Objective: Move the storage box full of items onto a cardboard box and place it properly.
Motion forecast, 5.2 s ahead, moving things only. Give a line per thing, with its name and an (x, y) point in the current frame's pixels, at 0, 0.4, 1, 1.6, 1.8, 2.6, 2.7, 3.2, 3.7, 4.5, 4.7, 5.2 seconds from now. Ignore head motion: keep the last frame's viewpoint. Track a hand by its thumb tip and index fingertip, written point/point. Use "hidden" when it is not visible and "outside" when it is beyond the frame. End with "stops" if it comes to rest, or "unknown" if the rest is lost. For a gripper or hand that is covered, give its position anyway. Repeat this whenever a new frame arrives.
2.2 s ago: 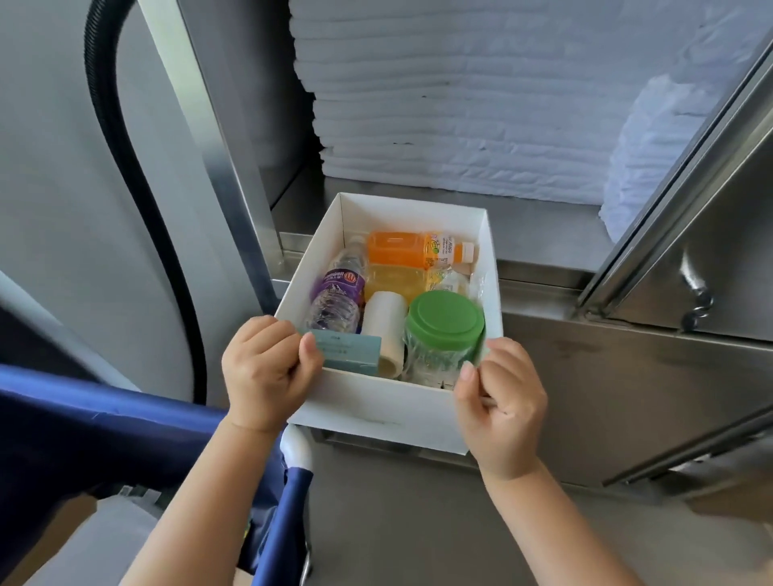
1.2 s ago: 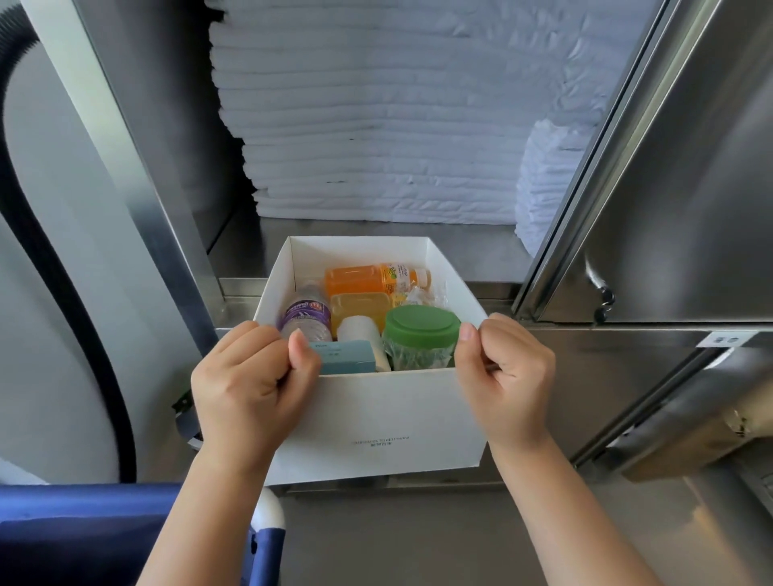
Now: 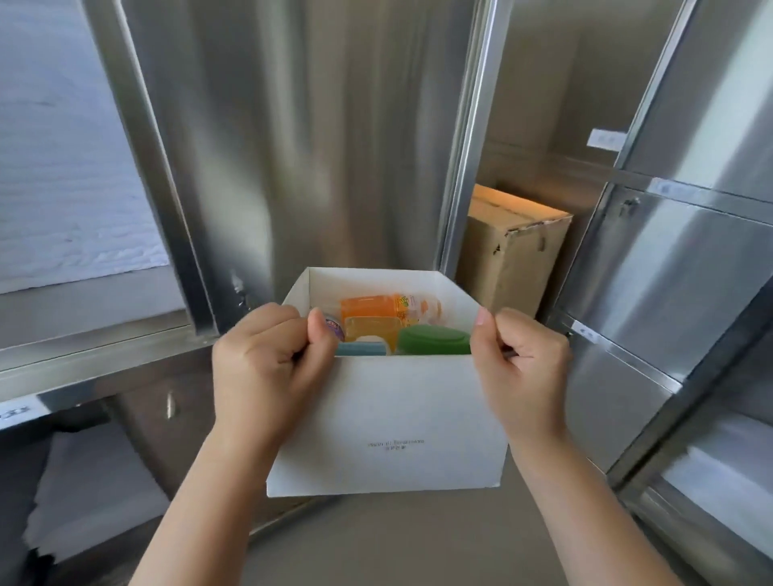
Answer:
white storage box filled with items: (386, 375) (562, 278) (593, 189) (595, 178) (605, 171) (591, 184) (588, 183) (577, 185) (569, 186) (562, 185) (553, 188) (539, 183)
left hand: (310, 303)/(312, 358) (516, 215)/(501, 258) (568, 143)/(554, 175) (577, 145)/(562, 175) (571, 147)/(562, 175) (577, 170)/(560, 196) (574, 169)/(557, 195) (553, 167)/(539, 191) (577, 186)/(567, 192) (562, 183)/(553, 189) (581, 191)/(567, 194) (529, 185)/(514, 190)
right hand: (483, 307)/(513, 354) (649, 246)/(666, 289) (653, 165)/(658, 194) (626, 157)/(634, 178) (630, 150)/(644, 165) (613, 172)/(616, 192) (609, 171)/(613, 190) (600, 181)/(595, 190) (610, 179)/(591, 187) (580, 186)/(570, 179) (570, 189)/(569, 177) (534, 198)/(536, 180)

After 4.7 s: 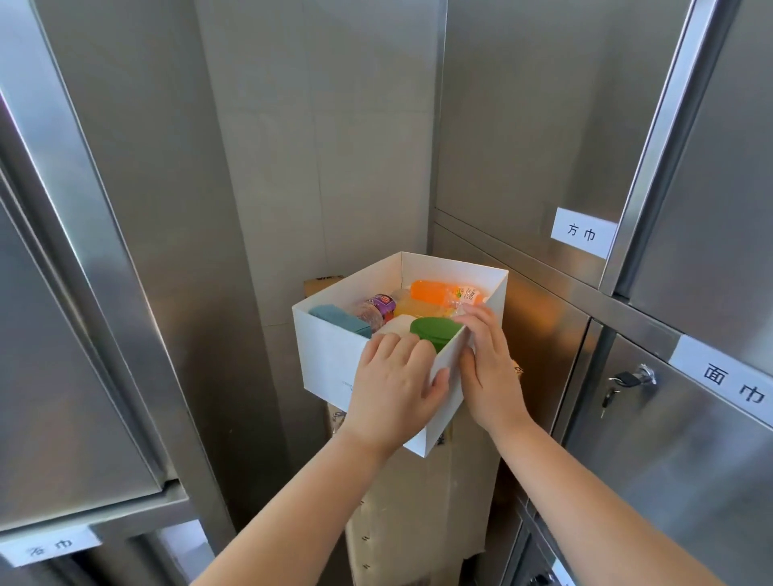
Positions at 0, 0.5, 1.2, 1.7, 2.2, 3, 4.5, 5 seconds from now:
white storage box filled with items: (401, 342) (381, 325) (384, 320) (398, 311) (418, 303) (416, 295) (382, 261) (375, 252)
left hand: (450, 363)/(426, 362) (336, 337)/(323, 339) (354, 322)/(330, 287) (346, 306)/(312, 287) (361, 293)/(325, 280) (349, 292)/(328, 277) (352, 263)/(343, 261) (346, 256)/(339, 251)
right hand: (455, 341)/(455, 314) (376, 353)/(381, 316) (431, 316)/(440, 305) (451, 284)/(461, 280) (491, 271)/(488, 262) (459, 288)/(494, 264) (422, 257)/(420, 249) (411, 250)/(410, 241)

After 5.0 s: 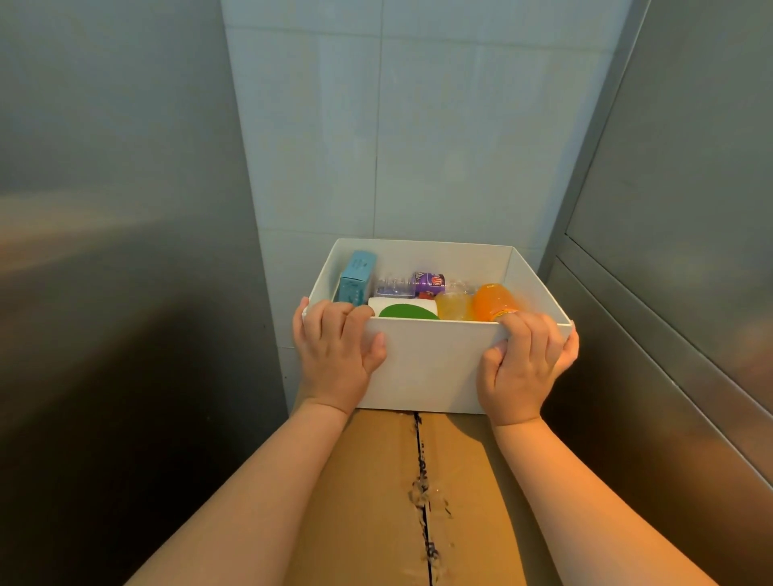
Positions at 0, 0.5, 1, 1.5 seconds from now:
left hand: (373, 322)/(362, 309) (374, 312)/(364, 300) (373, 311)/(363, 299) (367, 339)/(367, 284)
right hand: (503, 333)/(504, 315) (495, 321)/(498, 304) (490, 322)/(493, 302) (485, 358)/(500, 297)

